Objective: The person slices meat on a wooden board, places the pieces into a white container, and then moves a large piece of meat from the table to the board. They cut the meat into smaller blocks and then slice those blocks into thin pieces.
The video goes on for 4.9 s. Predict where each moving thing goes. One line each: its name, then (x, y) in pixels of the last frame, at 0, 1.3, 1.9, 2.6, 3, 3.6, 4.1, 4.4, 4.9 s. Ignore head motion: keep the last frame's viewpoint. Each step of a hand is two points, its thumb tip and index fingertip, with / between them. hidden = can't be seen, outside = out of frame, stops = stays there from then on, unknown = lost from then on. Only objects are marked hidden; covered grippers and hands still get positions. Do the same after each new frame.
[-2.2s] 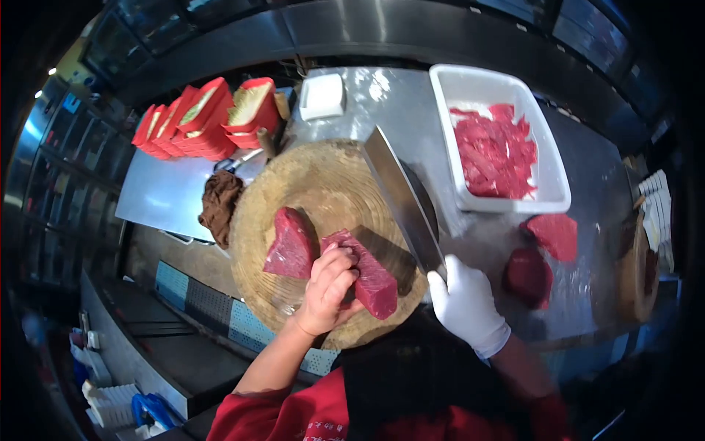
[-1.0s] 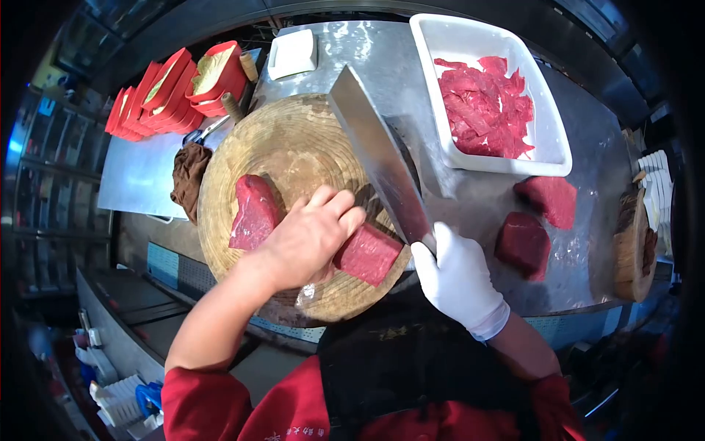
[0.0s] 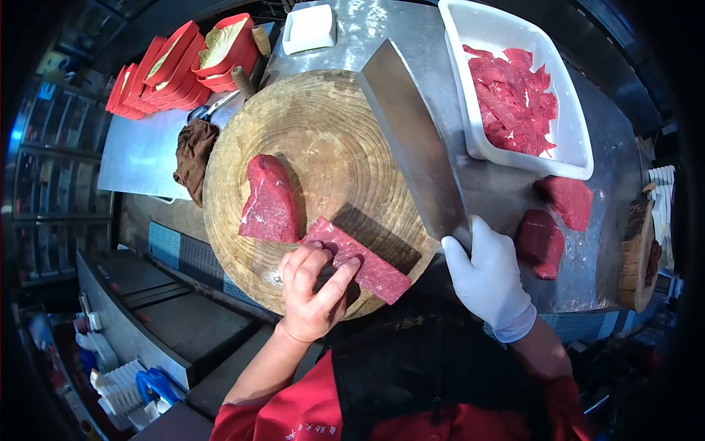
steel cleaver: (416, 143) (423, 145) (421, 148) (410, 263) (402, 264) (400, 248) (398, 243) (397, 252) (370, 233)
long block of red meat: (357, 261) (367, 246) (381, 226) (381, 221) (376, 222) (379, 226) (384, 223) stops
left hand: (344, 282)/(355, 263) (363, 278)/(362, 257) (381, 253)/(386, 229) (377, 261)/(383, 243) (370, 270)/(376, 253) (361, 240)/(354, 226) (295, 159)/(314, 141) (324, 178)/(340, 171) (299, 154)/(294, 164)
right hand: (446, 241)/(463, 241) (449, 243)/(465, 245) (456, 243)/(468, 242) (485, 330)/(495, 329) (484, 331)/(497, 328) (492, 314)/(503, 314) (485, 318)/(499, 317) (485, 322)/(503, 320) (473, 330)/(485, 311)

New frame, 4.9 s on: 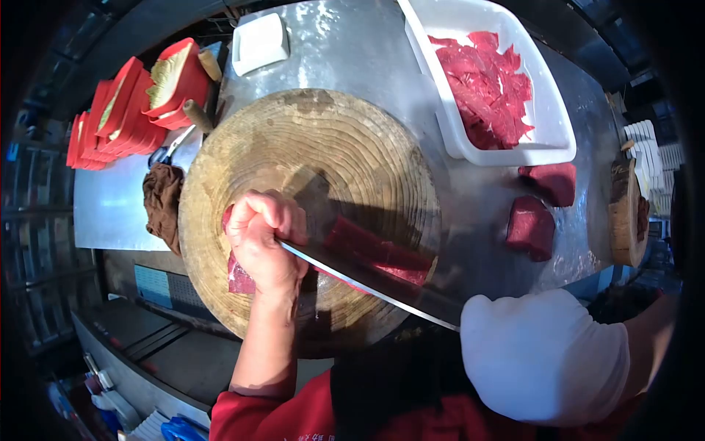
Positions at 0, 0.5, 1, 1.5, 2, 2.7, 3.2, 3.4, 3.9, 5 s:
steel cleaver: (372, 286) (372, 275) (374, 262) (430, 308) (350, 256) (350, 236) (361, 292) (379, 313) (421, 293) (435, 221)
wedge-shaped chunk of red meat: (238, 266) (238, 266) (238, 266) (232, 201) (230, 211) (230, 211) (230, 211) (230, 211) (230, 211) (249, 263)
long block of red meat: (379, 252) (379, 252) (384, 243) (445, 285) (408, 255) (377, 254) (357, 252) (365, 196) stops
long block of red meat: hidden hidden (366, 274) (417, 303) (381, 285) (410, 296) (351, 292) (346, 296) (289, 281) (285, 133)
left hand: (276, 207)/(273, 221) (276, 218)/(284, 237) (267, 231)/(251, 219) (259, 228)/(234, 203) (405, 300)/(400, 284) (408, 323)/(408, 308) (335, 313)/(343, 296) (321, 315)/(333, 302) (274, 309)/(259, 292) (212, 225)/(252, 215)
right hand: (489, 362)/(499, 344) (461, 325)/(464, 308) (463, 304)/(460, 293) (493, 337)/(497, 326) (427, 320)/(434, 303) (415, 275)/(425, 263) (445, 311)/(447, 295) (470, 331)/(472, 318) (496, 329)/(507, 316) (488, 289)/(499, 285)

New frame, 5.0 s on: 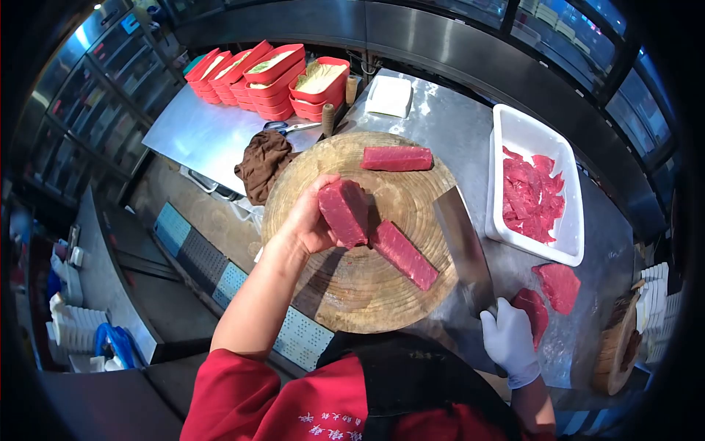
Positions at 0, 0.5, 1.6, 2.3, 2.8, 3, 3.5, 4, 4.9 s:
steel cleaver: (465, 251) (459, 258) (428, 251) (424, 249) (428, 244) (426, 246) (423, 249) stops
wedge-shaped chunk of red meat: (345, 212) (338, 234) (360, 273) (367, 280) (340, 300) (339, 303) (321, 301) (328, 297) (345, 277)
left hand: (336, 176)/(362, 188) (308, 216)/(350, 201) (363, 313)/(353, 288) (345, 299)/(375, 261) (341, 306)/(338, 295) (341, 316)/(333, 304) (324, 314)/(287, 284) (326, 315)/(311, 285) (340, 300)/(344, 284)
right hand: (485, 313)/(493, 316) (487, 328)/(495, 331) (474, 305)/(484, 305) (475, 299)/(482, 296) (477, 299)/(484, 299) (476, 300)/(482, 296) stops

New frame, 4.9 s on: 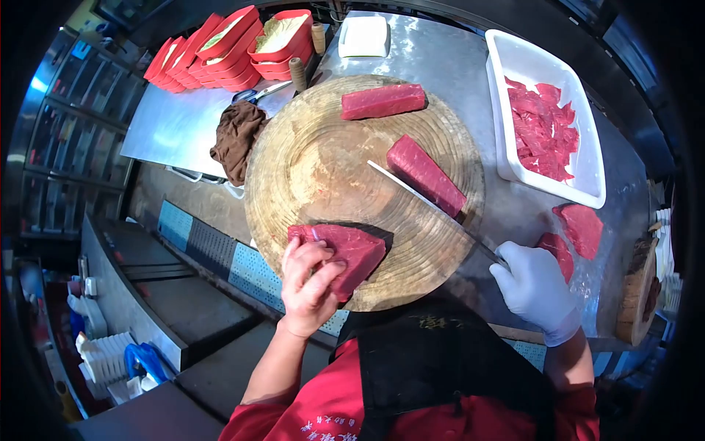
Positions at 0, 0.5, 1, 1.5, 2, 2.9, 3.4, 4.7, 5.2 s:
steel cleaver: (430, 209) (440, 198) (390, 250) (393, 274) (387, 279) (345, 223) (379, 266) (376, 251) (367, 261)
wedge-shaped chunk of red meat: (343, 255) (370, 249) (372, 242) (374, 235) (372, 242) (367, 271) (371, 235) (373, 232) (367, 246)
left hand: (342, 282)/(342, 266) (367, 283)/(358, 254) (382, 278)/(379, 252) (376, 285)/(369, 266) (343, 276)/(350, 263) (373, 276)/(369, 243) (362, 271)/(363, 261) (373, 273)/(366, 250) (349, 281)/(347, 272)
right hand: (496, 267)/(505, 263) (501, 269)/(511, 269) (476, 311)/(475, 289) (486, 341)/(484, 307) (484, 343)/(481, 302) (420, 284)/(425, 278) (476, 319)/(480, 304) (473, 307)/(479, 303) (470, 312)/(476, 301)

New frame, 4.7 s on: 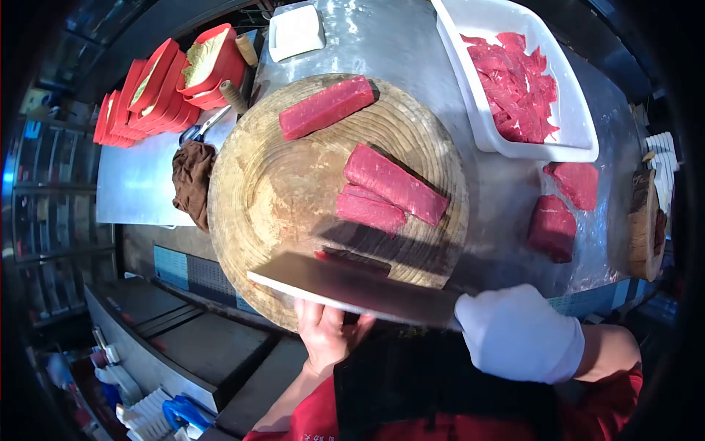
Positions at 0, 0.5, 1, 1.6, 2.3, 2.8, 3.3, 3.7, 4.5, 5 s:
steel cleaver: (355, 291) (350, 298) (325, 275) (373, 307) (320, 276) (367, 306) (270, 269) (357, 268) (282, 277) (348, 267)
wedge-shaped chunk of red meat: (350, 262) (351, 269) (345, 305) (348, 270) (345, 305) (347, 270) (345, 280) (343, 289) stops
left hand: (361, 303)/(346, 287) (341, 312)/(336, 303) (362, 299)/(344, 279) (351, 305)/(341, 300) (362, 299)/(342, 287) (363, 312)/(352, 301) (359, 302)/(343, 280) (362, 304)/(347, 286) (353, 304)/(343, 286) (362, 304)/(347, 292)
right hand: (472, 329)/(478, 322) (470, 332)/(475, 319) (421, 312)/(426, 307) (488, 345)/(494, 334) (420, 312)/(428, 307) (484, 336)/(493, 332) (356, 306)/(361, 298) (458, 308)/(466, 302) (374, 311)/(380, 303) (455, 314)/(461, 304)

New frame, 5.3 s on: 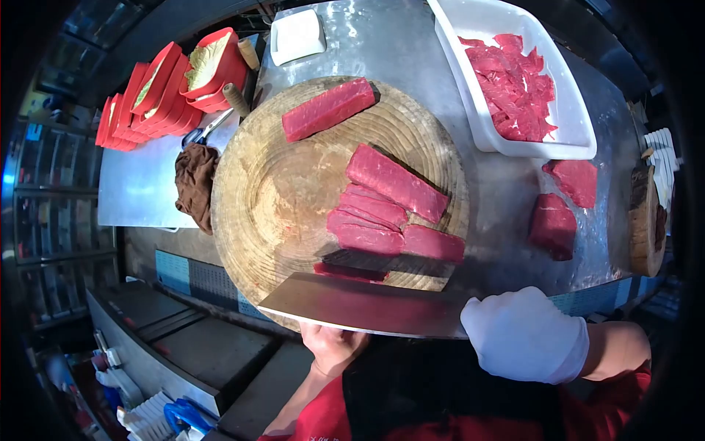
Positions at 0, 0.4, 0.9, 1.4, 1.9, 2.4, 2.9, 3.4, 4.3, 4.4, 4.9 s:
steel cleaver: (363, 308) (286, 279) (342, 256) (355, 307) (275, 275) (358, 311) (286, 287) (304, 282) (259, 278) (270, 281) (338, 315)
wedge-shaped chunk of red meat: (348, 272) (349, 279) (349, 290) (347, 276) (344, 306) (344, 275) (345, 292) (345, 310) (343, 308) (343, 309) (341, 281)
left hand: (362, 309)/(353, 301) (356, 299)/(345, 282) (366, 302)/(351, 293) (356, 308)/(346, 301) (361, 297)/(345, 288) (365, 309)/(353, 304) (349, 305)/(335, 289) (359, 300)/(343, 292) (359, 299)/(340, 291) (359, 298)/(342, 292) (363, 307)/(346, 301)
right hand: (482, 333)/(487, 328) (383, 310)/(388, 302) (456, 299)/(457, 290) (478, 329)/(486, 324) (366, 310)/(372, 298) (474, 328)/(479, 324) (387, 313)/(393, 304) (429, 315)/(429, 307) (351, 305)/(355, 292) (368, 311)/(372, 298) (458, 337)/(462, 331)

